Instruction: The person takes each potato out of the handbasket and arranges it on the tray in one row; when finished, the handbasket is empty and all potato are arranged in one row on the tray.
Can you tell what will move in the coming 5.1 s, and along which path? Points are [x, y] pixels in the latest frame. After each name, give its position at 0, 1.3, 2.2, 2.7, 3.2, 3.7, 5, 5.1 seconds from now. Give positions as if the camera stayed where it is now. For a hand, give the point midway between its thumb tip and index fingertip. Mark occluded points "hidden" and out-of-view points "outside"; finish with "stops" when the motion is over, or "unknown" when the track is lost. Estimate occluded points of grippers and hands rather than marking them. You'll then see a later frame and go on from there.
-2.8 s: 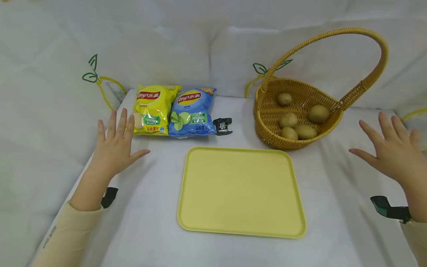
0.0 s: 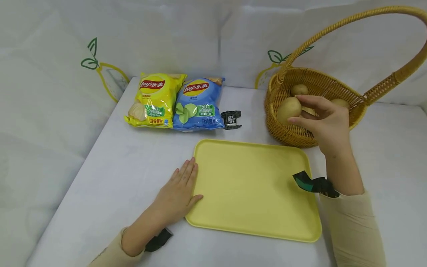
brown potato: [289, 111] [206, 150] stops
brown potato: [321, 129] [321, 129] [321, 129] [321, 129] [321, 129] [320, 129] [316, 115] [314, 114]
right hand: [299, 109] [211, 145] [237, 135] [312, 111] [328, 116] [324, 126] [323, 115] [321, 114]

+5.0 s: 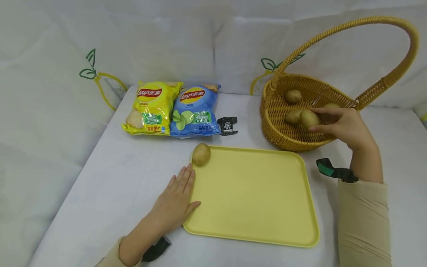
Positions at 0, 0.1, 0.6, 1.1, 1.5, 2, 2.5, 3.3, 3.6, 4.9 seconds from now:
brown potato: [310, 119] [308, 119] [299, 117] [264, 130] [264, 131] [246, 143] [227, 157] [220, 156] stops
right hand: [316, 119] [315, 118] [306, 116] [271, 127] [269, 130] [251, 143] [231, 157] [227, 157] [225, 157] [304, 107]

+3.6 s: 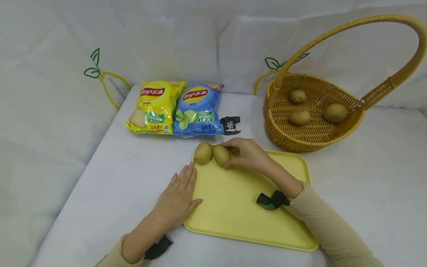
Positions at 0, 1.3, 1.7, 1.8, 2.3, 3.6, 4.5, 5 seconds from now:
brown potato: [300, 117] [300, 117] [300, 117] [300, 117] [299, 117] [302, 115] [297, 115] [291, 114]
right hand: [228, 156] [308, 107] [311, 108] [310, 108] [306, 113] [311, 113] [305, 113] [303, 113]

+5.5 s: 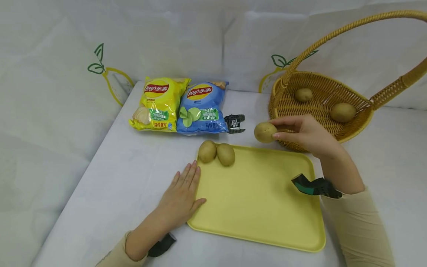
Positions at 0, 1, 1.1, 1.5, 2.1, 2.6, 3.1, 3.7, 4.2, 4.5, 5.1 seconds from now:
brown potato: [266, 132] [245, 154] stops
right hand: [276, 130] [253, 149] [253, 149] [254, 149] [270, 137] [332, 105] [345, 99] [347, 102] [346, 106] [341, 106] [338, 109]

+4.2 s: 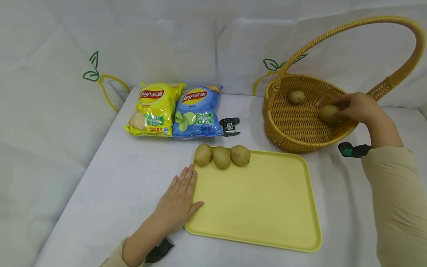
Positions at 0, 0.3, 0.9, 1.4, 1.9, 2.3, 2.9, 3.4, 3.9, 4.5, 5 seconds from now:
brown potato: [331, 113] [328, 114] [325, 114] [315, 118] [308, 123] [304, 127] [284, 142] [266, 160] [263, 159] stops
right hand: [337, 107] [332, 107] [329, 110] [323, 116] [320, 121] [317, 127] [296, 142] [275, 159] [270, 154] [271, 151] [281, 147]

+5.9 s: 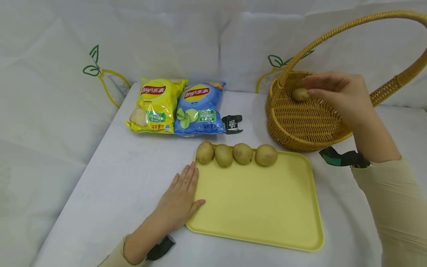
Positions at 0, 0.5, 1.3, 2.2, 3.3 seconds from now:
brown potato: [301, 94] [301, 94] [301, 94] [300, 104] [313, 133]
right hand: [313, 86] [311, 79] [305, 91] [306, 99] [325, 129]

